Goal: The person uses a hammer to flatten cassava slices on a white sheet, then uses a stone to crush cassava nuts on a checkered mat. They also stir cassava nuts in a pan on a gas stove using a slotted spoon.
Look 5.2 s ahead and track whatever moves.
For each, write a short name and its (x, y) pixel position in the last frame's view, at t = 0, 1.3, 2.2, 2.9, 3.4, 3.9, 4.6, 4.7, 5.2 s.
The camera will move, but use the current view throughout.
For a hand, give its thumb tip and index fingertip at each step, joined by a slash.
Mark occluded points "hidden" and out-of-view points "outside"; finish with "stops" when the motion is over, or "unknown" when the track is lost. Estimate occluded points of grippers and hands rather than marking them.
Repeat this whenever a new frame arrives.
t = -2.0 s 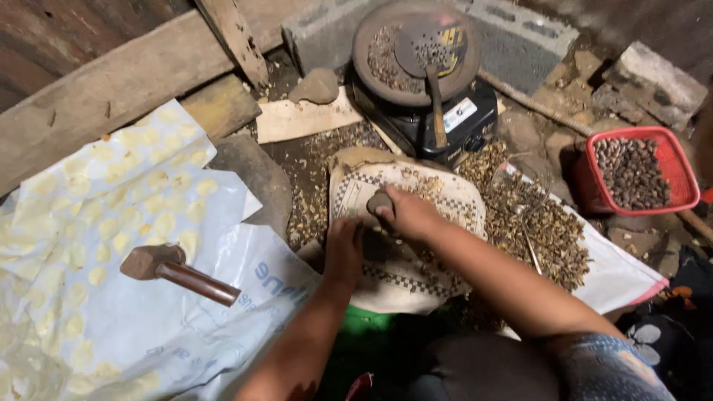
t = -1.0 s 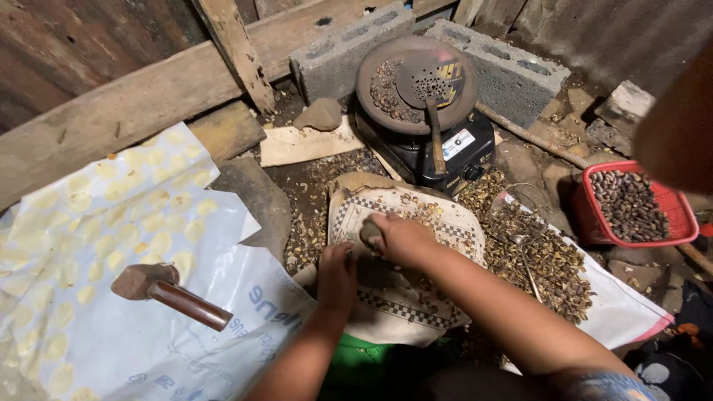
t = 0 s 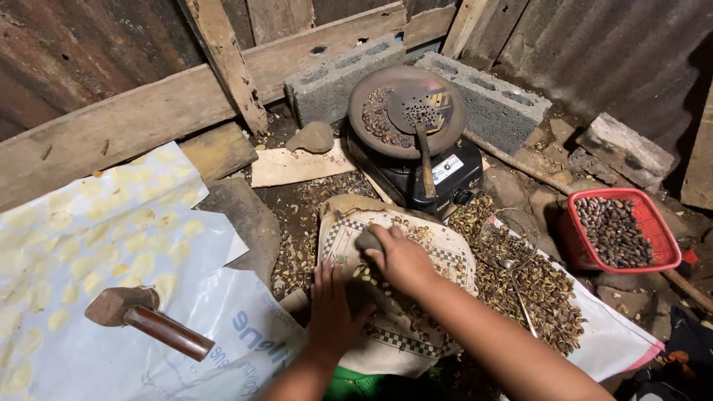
round grey stone: (369, 241) (407, 243) (415, 243) stops
left hand: (370, 302)/(335, 264) (375, 307)/(338, 265) (374, 306)/(340, 264) (359, 262)/(355, 255) (373, 295)/(377, 287) (377, 281)/(375, 275) (367, 316)/(375, 308) (358, 293)/(362, 290) (362, 289)/(365, 292)
right hand: (366, 253)/(369, 232) (412, 265)/(404, 243) (400, 296)/(394, 286) (401, 282)/(402, 276) (401, 283)/(396, 275) (392, 285)/(381, 275) (398, 284)/(405, 283) (394, 279)/(398, 277) (420, 167)/(427, 165)

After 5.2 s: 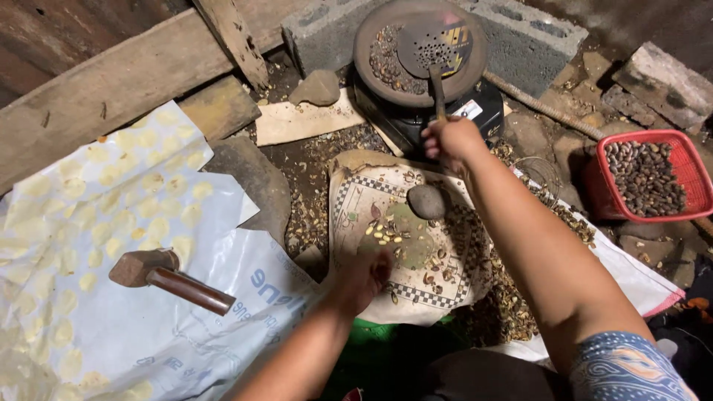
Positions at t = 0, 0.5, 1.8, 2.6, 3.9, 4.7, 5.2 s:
metal hammer: (166, 280) (166, 280) (166, 280) (166, 280) (166, 280) (164, 296) (92, 260)
slotted spoon with wooden handle: (435, 70) (455, 84) (417, 81) stops
handful of pale peeled kernels: (382, 235) (382, 235) (367, 234) (340, 250) (350, 253) (59, 309) (52, 316)
left hand: (372, 250)/(376, 252) (357, 246)/(367, 251) (367, 231)/(368, 228) (340, 228)/(342, 237) (348, 238)/(351, 239) (71, 291)/(80, 287) (63, 316)/(49, 311)
right hand: (435, 120)/(443, 117) (495, 114)/(496, 114) (388, 243)/(385, 236) (390, 239)/(382, 226) (373, 245)/(370, 231) (194, 302)/(198, 272) (91, 267)/(121, 251)

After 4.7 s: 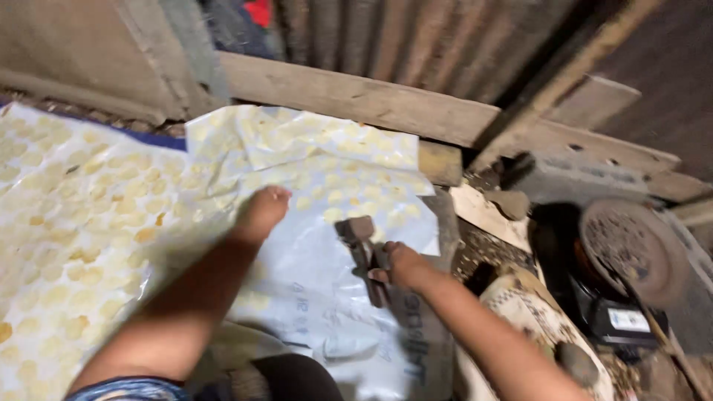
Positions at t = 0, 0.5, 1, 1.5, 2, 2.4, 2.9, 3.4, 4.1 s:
metal hammer: (365, 252) (367, 199) (363, 176) (335, 199) (353, 185) (336, 195) (321, 207) (313, 206) (324, 172)
handful of pale peeled kernels: (278, 196) (290, 202) (287, 207) (283, 212) (281, 212) (279, 212) (280, 216) (281, 211) hidden
left hand: (295, 192)/(298, 193) (295, 207)/(293, 197) (317, 211)/(309, 207) (283, 213)/(281, 207) (299, 208)/(295, 199) (279, 214)/(279, 206) (284, 217)/(281, 214) (277, 217)/(276, 209) (292, 219)/(285, 212)
right hand: (374, 272)/(386, 253) (353, 199)/(369, 202) (349, 184)/(358, 176) (321, 208)/(340, 201) (335, 199)/(345, 200) (321, 206)/(339, 201) (316, 210)/(333, 201) (306, 218)/(323, 209) (306, 187)/(315, 188)

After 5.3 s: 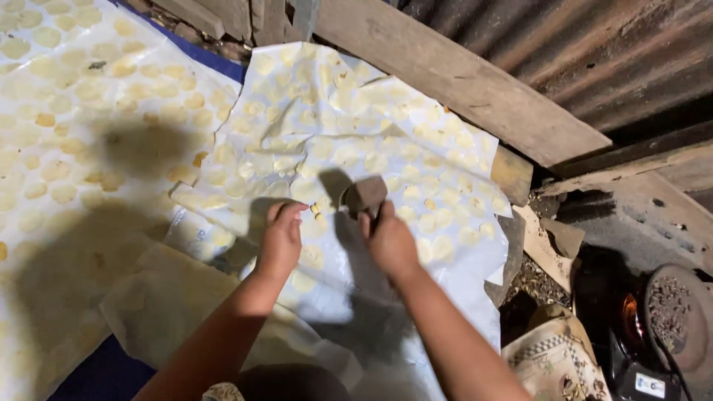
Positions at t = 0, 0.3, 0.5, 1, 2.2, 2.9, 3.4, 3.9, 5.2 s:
metal hammer: (370, 208) (395, 237) (430, 284) (494, 246) (418, 243) (416, 228) (437, 240) (391, 236) (388, 239)
left hand: (297, 217)/(304, 206) (325, 212)/(323, 200) (336, 210)/(341, 203) (384, 228)/(391, 213) (350, 219)/(349, 205) (333, 213)/(331, 208) (355, 232)/(352, 227) (327, 217)/(335, 210) (301, 207)/(297, 189)
right hand: (360, 216)/(379, 212) (382, 252)/(400, 247) (411, 294)/(432, 277) (453, 253)/(460, 248) (402, 253)/(419, 248) (396, 238)/(414, 236) (407, 249)/(412, 242) (384, 246)/(403, 241) (369, 241)/(389, 237)

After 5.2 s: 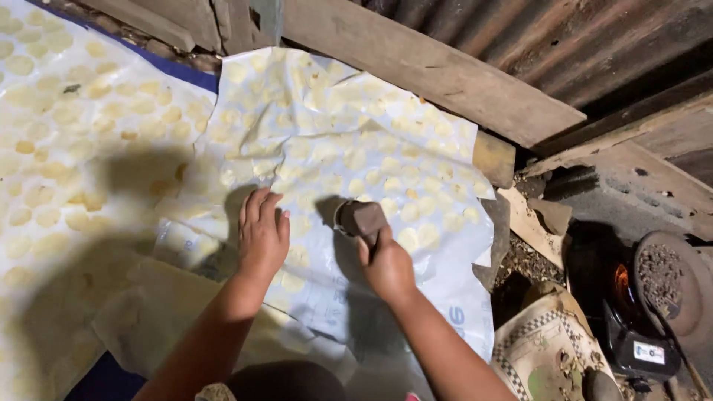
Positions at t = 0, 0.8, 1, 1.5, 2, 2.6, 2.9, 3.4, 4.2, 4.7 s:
metal hammer: (367, 228) (456, 251) (449, 247) (423, 234) (423, 234) (423, 234) (423, 235) (432, 240) (420, 260) (420, 260)
white plastic sheet with blue lettering: (332, 209) (332, 209) (332, 209) (362, 188) (359, 180) (328, 202) stops
left hand: (286, 209)/(279, 191) (343, 189)/(341, 158) (321, 167)/(321, 140) (227, 136)/(206, 123) (204, 104)/(202, 113) (236, 109)/(198, 86) (370, 237)/(367, 192) (327, 293)/(349, 266) (208, 368)/(231, 339) outside/(404, 380)
right hand: (356, 236)/(375, 230) (421, 260)/(436, 257) (428, 258)/(432, 256) (518, 166)/(504, 174) (533, 170)/(531, 171) (467, 233)/(466, 232) (402, 254)/(421, 247) (404, 253)/(425, 237) outside/(641, 371) outside

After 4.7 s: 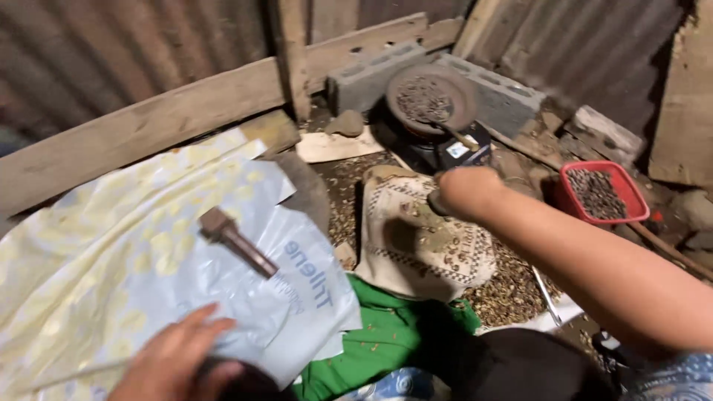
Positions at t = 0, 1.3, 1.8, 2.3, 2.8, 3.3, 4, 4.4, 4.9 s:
slotted spoon with wooden handle: (442, 124) (439, 110) (446, 109) (451, 106) (453, 112) (444, 111) (446, 103) (447, 102) (456, 102)
left hand: (233, 369)/(225, 328) (433, 228)/(426, 204) stops
right hand: (446, 197)/(453, 197) (467, 134)/(461, 133) (471, 136)/(466, 136) (479, 134)/(475, 133) (488, 139)/(486, 135) (477, 135)/(471, 134) (472, 135)/(468, 133) (469, 134)/(465, 132) (556, 244)/(564, 243)

